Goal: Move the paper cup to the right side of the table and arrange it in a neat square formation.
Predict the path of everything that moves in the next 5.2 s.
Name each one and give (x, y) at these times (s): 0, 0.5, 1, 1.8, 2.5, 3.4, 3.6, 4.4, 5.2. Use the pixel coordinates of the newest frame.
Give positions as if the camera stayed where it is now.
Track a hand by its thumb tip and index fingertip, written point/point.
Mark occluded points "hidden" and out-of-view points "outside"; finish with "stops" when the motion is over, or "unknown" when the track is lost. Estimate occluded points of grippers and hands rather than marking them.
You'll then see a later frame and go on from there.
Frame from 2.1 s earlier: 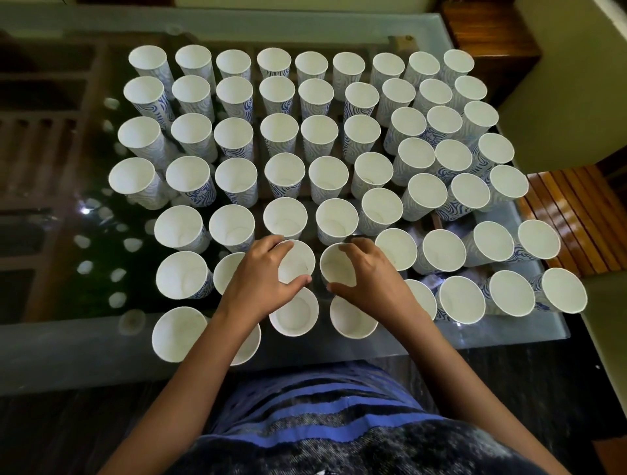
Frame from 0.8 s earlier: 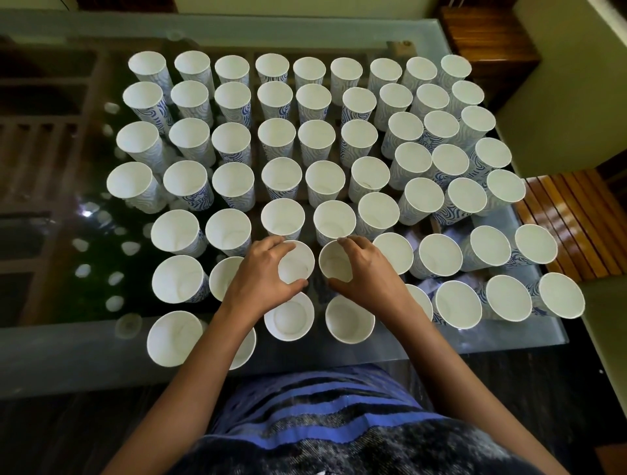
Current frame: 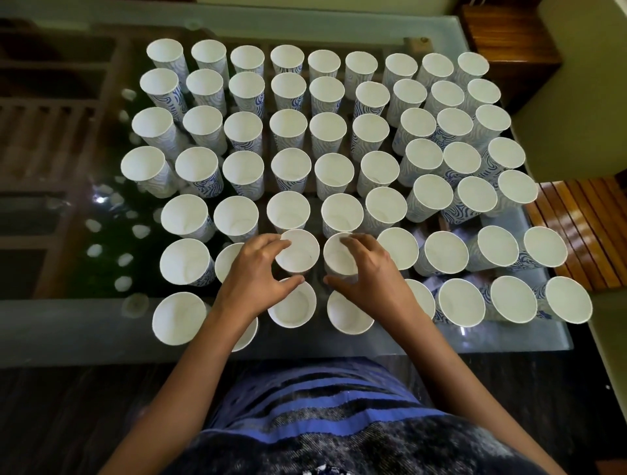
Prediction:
white paper cup with blue pattern: (180, 318) (180, 318) (180, 318) (180, 318) (180, 318) (178, 315) (179, 314) (174, 316) (166, 322)
white paper cup with blue pattern: (234, 326) (234, 326) (223, 320) (227, 317) stops
white paper cup with blue pattern: (292, 304) (292, 304) (287, 312) stops
white paper cup with blue pattern: (186, 261) (186, 261) (186, 261) (186, 261) (186, 260) (169, 265) (169, 265) (169, 265) (176, 262)
white paper cup with blue pattern: (237, 265) (237, 265) (237, 265) (237, 265) (239, 263) (224, 267) (224, 267) (224, 267) (228, 262)
left hand: (302, 278)/(288, 240) (267, 340)/(249, 299) (229, 351)/(231, 301) (215, 319)/(204, 284) (201, 273)/(186, 239) (190, 343)/(173, 301) (191, 347)/(176, 302) (180, 340)/(172, 297) (186, 279)/(167, 246)
right hand: (326, 279)/(342, 238) (293, 329)/(299, 279) (277, 340)/(292, 292) (243, 313)/(261, 269) (217, 284)/(236, 245) (212, 347)/(229, 293) (213, 347)/(230, 293) (211, 342)/(227, 291) (207, 283)/(224, 244)

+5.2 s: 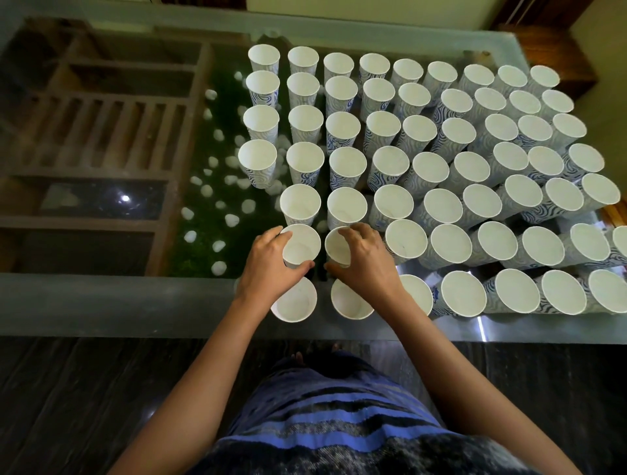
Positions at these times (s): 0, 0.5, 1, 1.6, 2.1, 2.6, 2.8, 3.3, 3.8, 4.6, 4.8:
left hand: (311, 260)/(288, 230) (313, 262)/(290, 232) (314, 263)/(290, 231) (307, 327)/(282, 275) (308, 322)/(288, 273) (327, 322)/(312, 276) (359, 320)/(347, 273) (366, 317)/(356, 267) (395, 267)/(385, 240) (424, 254)/(402, 222) (422, 256)/(403, 226)
right hand: (328, 265)/(341, 230) (331, 263)/(345, 227) (334, 264)/(351, 227) (345, 327)/(353, 279) (347, 320)/(352, 273) (383, 332)/(393, 273) (399, 334)/(406, 278) (394, 323)/(397, 272) (435, 275)/(442, 245) (445, 260)/(444, 224) (446, 261)/(445, 225)

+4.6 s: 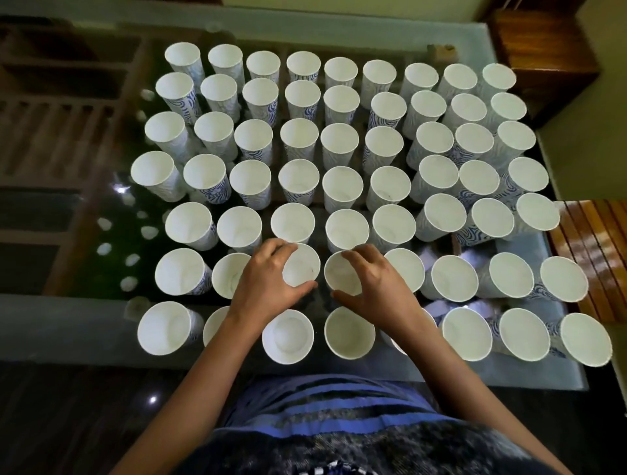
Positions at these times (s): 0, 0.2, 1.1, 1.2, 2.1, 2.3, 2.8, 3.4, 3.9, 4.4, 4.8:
white paper cup with blue pattern: (453, 278) (453, 278) (453, 278) (453, 278) (453, 278) (453, 278) (453, 278) (458, 279) (462, 280) stops
left hand: (313, 285)/(295, 248) (311, 288)/(295, 252) (339, 294)/(330, 258) (350, 298)/(343, 259) (347, 297)/(350, 258) (347, 298)/(349, 259) (392, 300)/(391, 261) (401, 295)/(404, 256) (426, 289)/(431, 258) (479, 293)/(464, 257) (479, 292)/(461, 254)
right hand: (334, 293)/(340, 252) (335, 294)/(342, 252) (391, 288)/(395, 253) (394, 296)/(399, 255) (387, 296)/(396, 251) (387, 298)/(397, 252) (446, 301)/(455, 259) (440, 295)/(449, 256) (478, 293)/(487, 263) (505, 296)/(506, 254) (497, 294)/(493, 253)

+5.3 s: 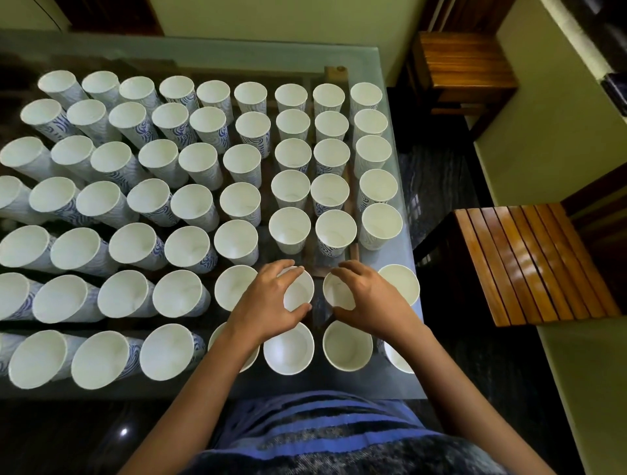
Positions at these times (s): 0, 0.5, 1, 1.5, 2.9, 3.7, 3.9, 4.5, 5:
white paper cup with blue pattern: (335, 232) (335, 232) (335, 232) (336, 230) (351, 240) stops
white paper cup with blue pattern: (380, 225) (380, 225) (380, 225) (381, 224) (396, 242) stops
left hand: (308, 304)/(301, 265) (332, 306)/(331, 267) (334, 307)/(336, 270) (343, 246)/(333, 213) (363, 256)/(353, 215) (253, 250)/(241, 217) (248, 253)/(238, 218) (247, 252)/(237, 219) (221, 249)/(210, 223)
right hand: (328, 309)/(327, 266) (387, 305)/(383, 262) (382, 308)/(386, 261) (372, 250)/(381, 212) (375, 252)/(398, 218) (273, 245)/(286, 206) (273, 245)/(285, 210) (269, 256)/(281, 216) (243, 255)/(251, 216)

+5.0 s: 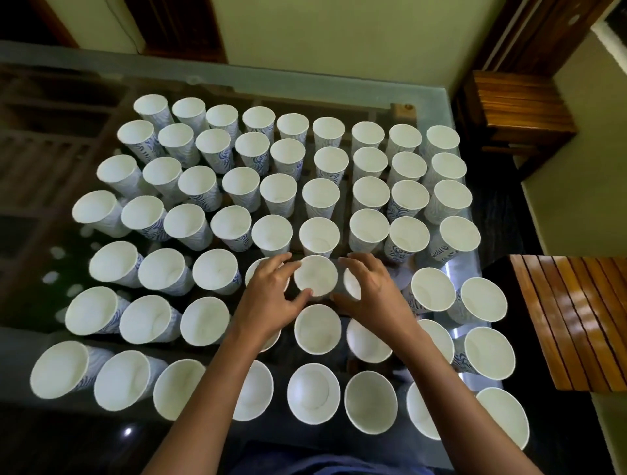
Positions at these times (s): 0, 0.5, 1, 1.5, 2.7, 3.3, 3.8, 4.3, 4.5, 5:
left hand: (305, 288)/(294, 259) (212, 279)/(211, 245) (218, 285)/(219, 247) (219, 285)/(220, 249) (161, 279)/(165, 243) (162, 286)/(173, 247) (146, 279)/(153, 243) (122, 272)/(128, 239) (120, 276)/(127, 241) (108, 275)/(113, 242)
right hand: (327, 296)/(335, 257) (241, 283)/(259, 246) (244, 290)/(262, 251) (238, 289)/(255, 254) (184, 283)/(207, 240) (189, 279)/(213, 246) (155, 279)/(180, 243) (135, 282)/(159, 243) (140, 278)/(162, 240) (135, 282)/(158, 242)

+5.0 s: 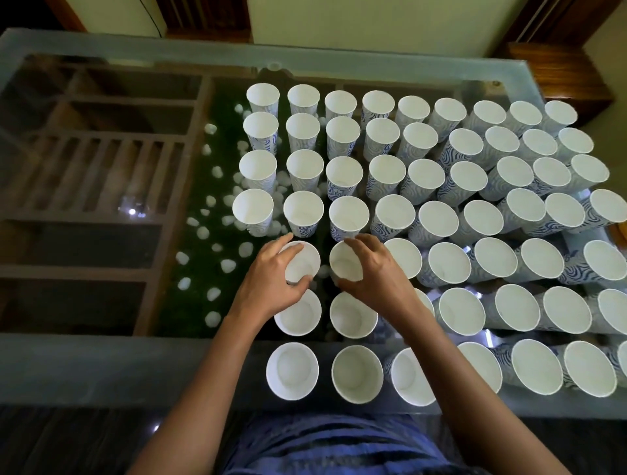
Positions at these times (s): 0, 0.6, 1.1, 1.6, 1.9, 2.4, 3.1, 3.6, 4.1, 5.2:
left hand: (307, 274)/(299, 241) (285, 360)/(278, 328) (311, 413)/(286, 346) (309, 404)/(287, 349) (313, 403)/(287, 349) (316, 407)/(289, 347) (369, 409)/(357, 353) (366, 400)/(357, 349) (355, 373)/(345, 335) (267, 218)/(253, 186)
right hand: (336, 278)/(346, 237) (341, 367)/(343, 328) (347, 419)/(354, 360) (347, 400)/(352, 347) (350, 401)/(354, 346) (343, 405)/(355, 347) (402, 403)/(415, 345) (407, 400)/(415, 345) (391, 378)/(405, 329) (283, 218)/(295, 186)

